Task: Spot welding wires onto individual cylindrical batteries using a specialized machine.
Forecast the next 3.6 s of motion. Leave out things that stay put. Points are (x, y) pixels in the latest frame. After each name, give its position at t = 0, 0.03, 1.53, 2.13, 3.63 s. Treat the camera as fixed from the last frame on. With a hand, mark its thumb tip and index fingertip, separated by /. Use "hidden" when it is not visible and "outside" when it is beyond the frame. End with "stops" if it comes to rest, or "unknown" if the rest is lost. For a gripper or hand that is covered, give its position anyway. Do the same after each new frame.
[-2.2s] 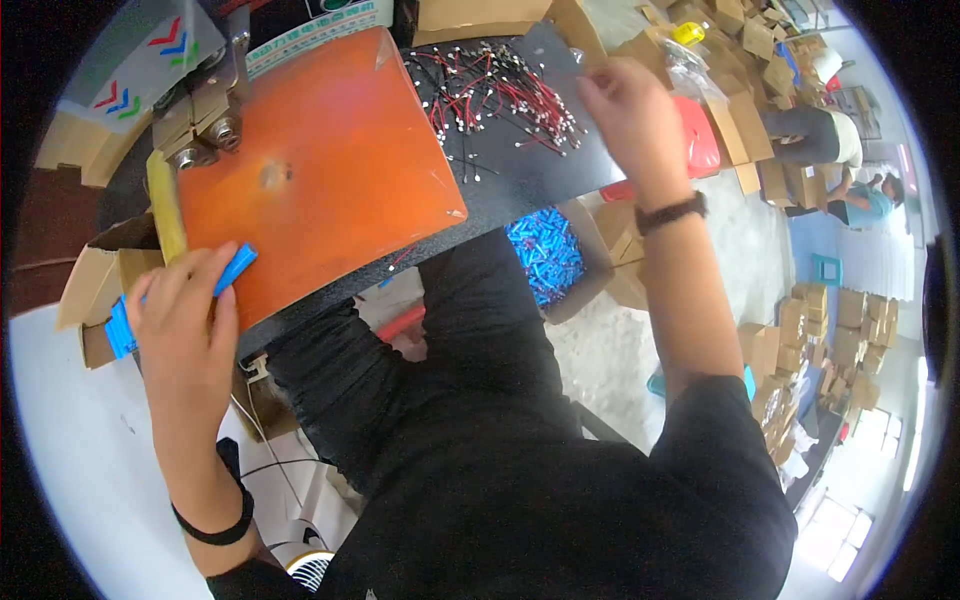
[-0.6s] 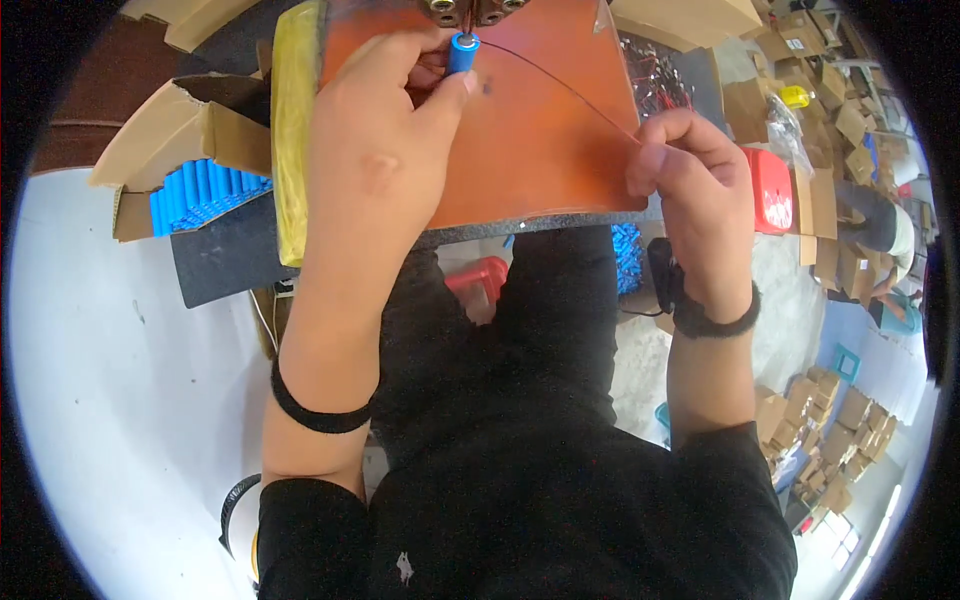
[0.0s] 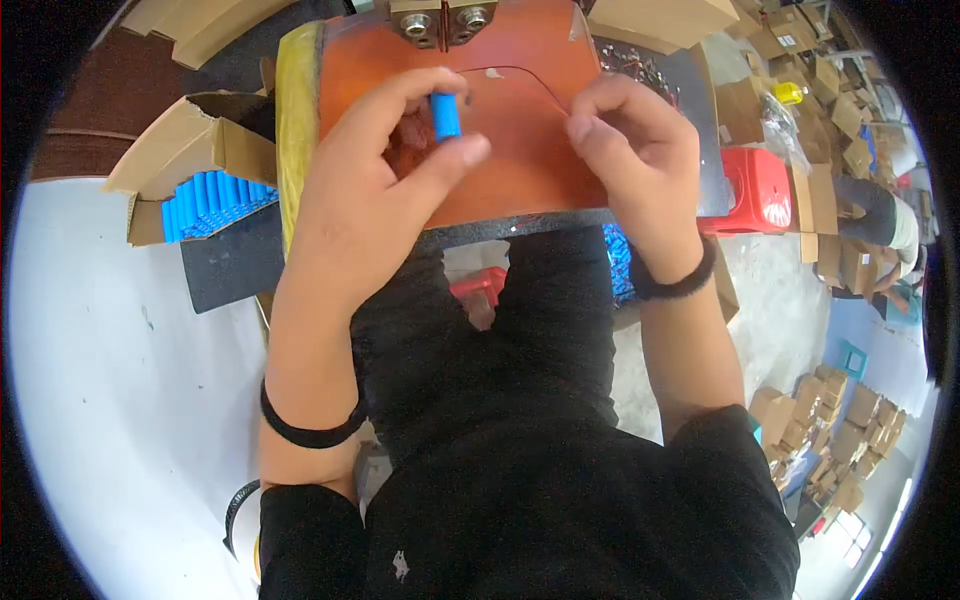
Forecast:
blue cylindrical battery: (446, 115) (446, 114) (444, 70) (446, 68) hidden
red and black wire lead: (546, 88) (543, 90) (508, 65) (503, 62) hidden
left hand: (459, 135)/(445, 81) (461, 137)/(451, 84) (451, 95)/(439, 73) (455, 95)/(436, 75) (361, 199)/(364, 160)
right hand: (571, 121)/(574, 121) (565, 120)/(567, 120) (534, 80)/(525, 90) (529, 80)/(520, 91) (698, 143)/(698, 142)

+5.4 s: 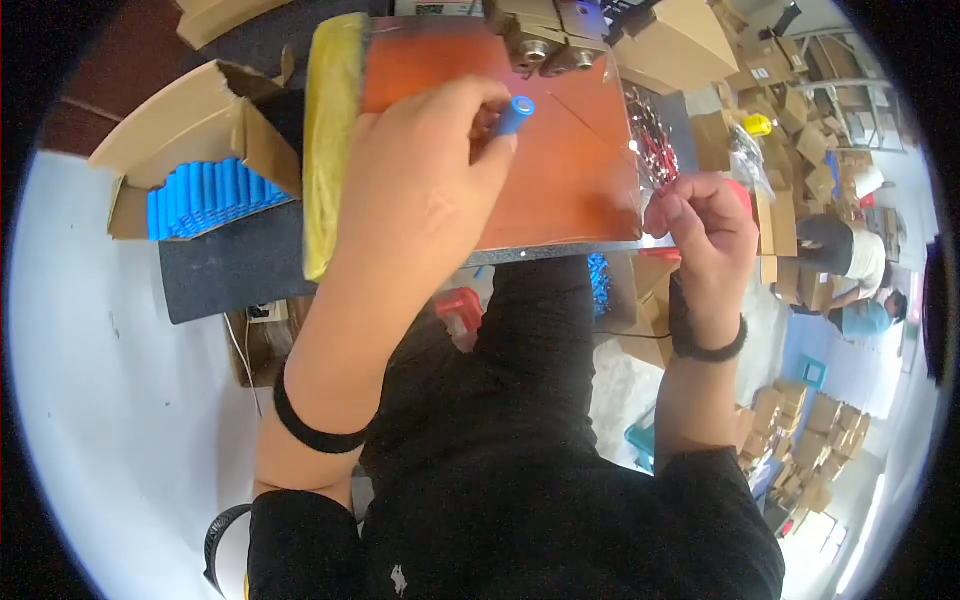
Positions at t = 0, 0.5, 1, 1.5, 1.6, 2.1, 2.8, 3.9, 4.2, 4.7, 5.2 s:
blue cylindrical battery: (511, 118) (511, 104) (511, 102) (500, 94) (496, 95) (497, 110) (509, 96) (472, 113) (483, 100) (493, 100) (481, 101)
red and black wire lead: (622, 156) (618, 160) (622, 164) (605, 157) (611, 158) (581, 131) (578, 109) (527, 123) (537, 116) stops
left hand: (504, 137)/(494, 100) (510, 126)/(490, 84) (517, 128)/(491, 90) (505, 120)/(485, 91) (505, 123)/(480, 86) (505, 137)/(493, 110) (510, 120)/(494, 88) (486, 130)/(460, 99) (500, 118)/(468, 95) (504, 118)/(476, 98) (492, 120)/(469, 95)
right hand: (669, 200)/(667, 198) (656, 193)/(663, 191) (656, 195)/(664, 195) (650, 185)/(652, 184) (649, 183)/(652, 181) (619, 158)/(621, 161) (602, 130)/(615, 145) (551, 146)/(551, 151) (559, 148)/(559, 153) stops

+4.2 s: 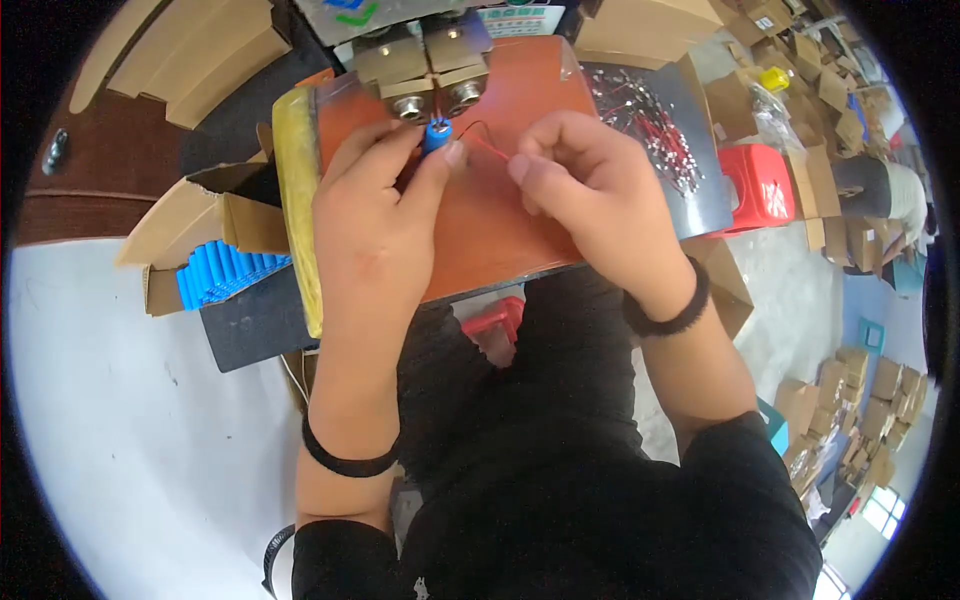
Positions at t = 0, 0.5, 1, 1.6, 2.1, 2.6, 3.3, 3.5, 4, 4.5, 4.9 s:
blue cylindrical battery: (435, 138) (443, 137) (434, 139) (438, 138) (470, 172) hidden hidden hidden hidden hidden hidden
red and black wire lead: (487, 141) (492, 139) (490, 142) (492, 139) (518, 165) hidden hidden hidden hidden hidden hidden
blue cylindrical battery: hidden hidden hidden hidden hidden (201, 268) (235, 306) (248, 318) (283, 351) (280, 320) (269, 356)
left hand: (452, 153)/(422, 136) (455, 152)/(429, 138) (446, 157)/(424, 136) (446, 156)/(425, 129) (480, 211)/(446, 163) (219, 300)/(209, 265) (190, 323)/(165, 300) (421, 420)/(375, 401) (282, 363)/(281, 346) (276, 330)/(280, 314) (288, 372)/(259, 355)
right hand: (517, 169)/(522, 172) (520, 170)/(527, 168) (517, 171)/(522, 166) (519, 171)/(523, 169) (561, 191)/(567, 190) (683, 289)/(681, 288) (660, 323)/(657, 314) (661, 297)/(657, 293) (659, 307)/(642, 311) (664, 318)/(646, 321) (656, 314)/(637, 317)

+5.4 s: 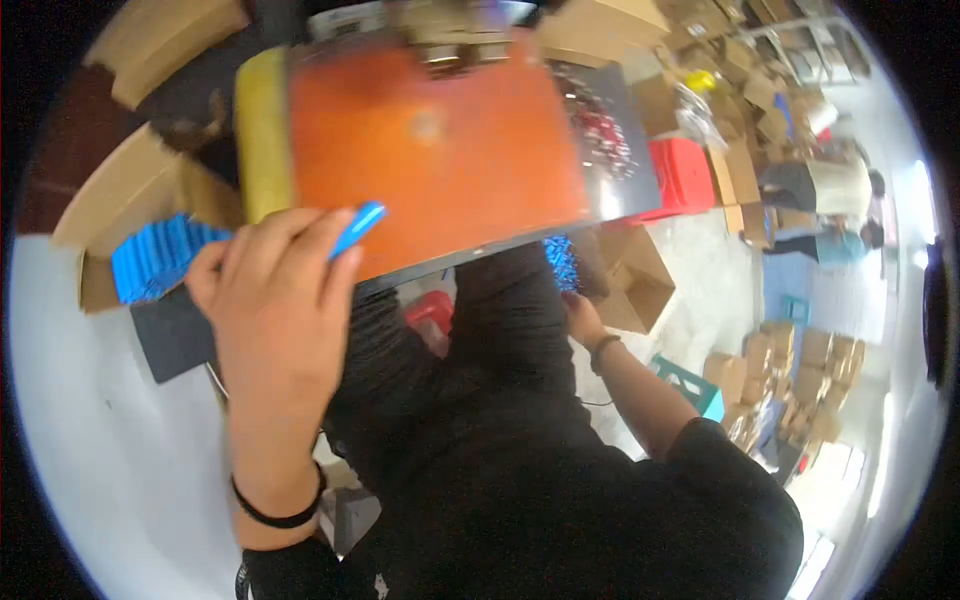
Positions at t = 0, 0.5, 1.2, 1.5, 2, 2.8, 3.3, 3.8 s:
blue cylindrical battery: (354, 231) (408, 152) (430, 159) (414, 149) (405, 127) (411, 116) (408, 105) (418, 133)
red and black wire lead: hidden (604, 157) (662, 103) (605, 145) (558, 138) (526, 140) (529, 118) (496, 109)
left hand: (342, 260)/(336, 219) (420, 171)/(395, 140) (435, 181)/(411, 144) (410, 172)/(395, 137) (405, 149)/(389, 112) (415, 141)/(386, 104) (419, 127)/(385, 95) (425, 160)/(413, 132)
right hand: (558, 297)/(550, 295) (620, 160)/(627, 151) (673, 124)/(672, 120) (648, 166)/(654, 160) (596, 160)/(602, 162) (572, 158)/(582, 153) (575, 143)/(582, 138) (532, 103)/(530, 100)

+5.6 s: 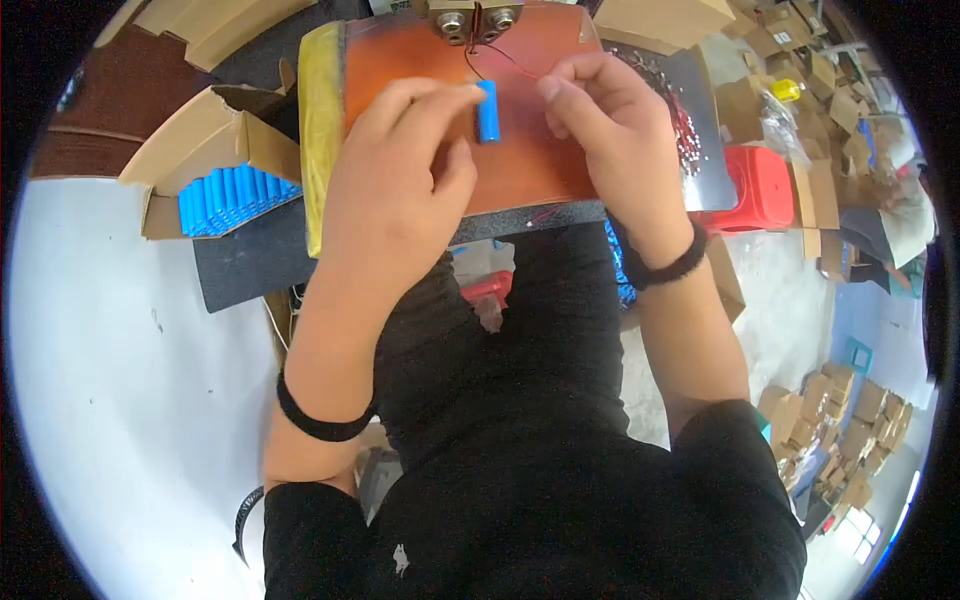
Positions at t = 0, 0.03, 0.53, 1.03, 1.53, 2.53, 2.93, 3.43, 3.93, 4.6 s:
blue cylindrical battery: (487, 111) (487, 110) (474, 124) (442, 79) (463, 72) (454, 72) (451, 69) (454, 69) (459, 67) (432, 92)
red and black wire lead: (506, 55) (508, 55) (510, 60) (507, 64) (514, 66) (509, 70) (503, 66) (507, 67) (512, 67) (501, 88)
left hand: (463, 135)/(472, 96) (461, 136)/(474, 95) (455, 143)/(458, 107) (429, 104)/(417, 66) (445, 95)/(419, 68) (450, 99)/(425, 71) (448, 96)/(422, 71) (454, 92)/(430, 70) (457, 93)/(435, 74) (429, 107)/(409, 86)
right hand: (545, 86)/(549, 88) (545, 86)/(548, 87) (550, 67)/(548, 72) (544, 61)/(551, 62) (553, 74)/(549, 64) (547, 73)/(547, 64) (545, 76)/(545, 67) (542, 73)/(544, 66) (547, 76)/(548, 71) (529, 83)/(535, 82)

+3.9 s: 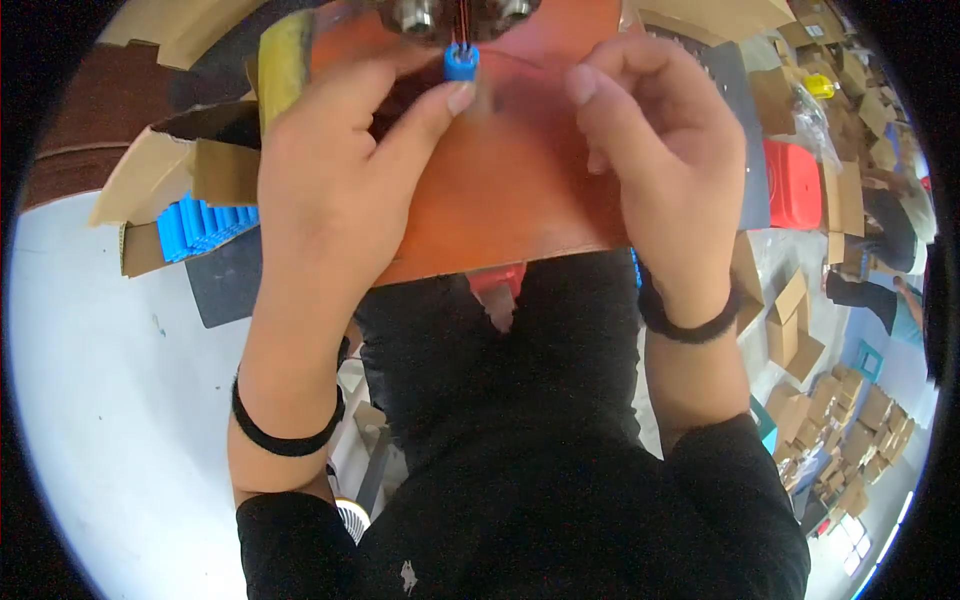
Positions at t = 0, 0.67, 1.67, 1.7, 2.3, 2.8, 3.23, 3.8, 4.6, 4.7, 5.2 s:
blue cylindrical battery: (461, 63) (427, 93) (715, 316) (707, 300) hidden hidden hidden hidden hidden hidden hidden
red and black wire lead: (533, 64) (517, 94) (726, 326) (718, 309) hidden hidden hidden hidden hidden hidden hidden
blue cylindrical battery: hidden hidden hidden hidden (232, 197) (336, 209) (408, 141) (409, 128) (452, 68) (452, 68) (457, 54)
red and black wire lead: hidden hidden hidden hidden hidden (714, 159) (707, 149) (752, 116) (587, 84) (589, 87) (609, 69)
left hand: (458, 99)/(430, 71) (424, 114)/(398, 86) (515, 400)/(517, 352) (490, 390)/(485, 346) (266, 211)/(251, 192) (298, 246)/(284, 198) (412, 163)/(408, 119) (412, 150)/(408, 106) (458, 97)/(430, 54) (459, 96)/(428, 53) (482, 66)/(452, 46)
right hand: (581, 81)/(582, 72) (555, 89)/(563, 84) (719, 325)/(723, 316) (713, 321)/(721, 309) (650, 283)/(654, 266) (720, 181)/(722, 171) (724, 151)/(728, 142) (770, 139)/(775, 126) (681, 117)/(684, 95) (676, 116)/(679, 94) (681, 94)/(677, 71)

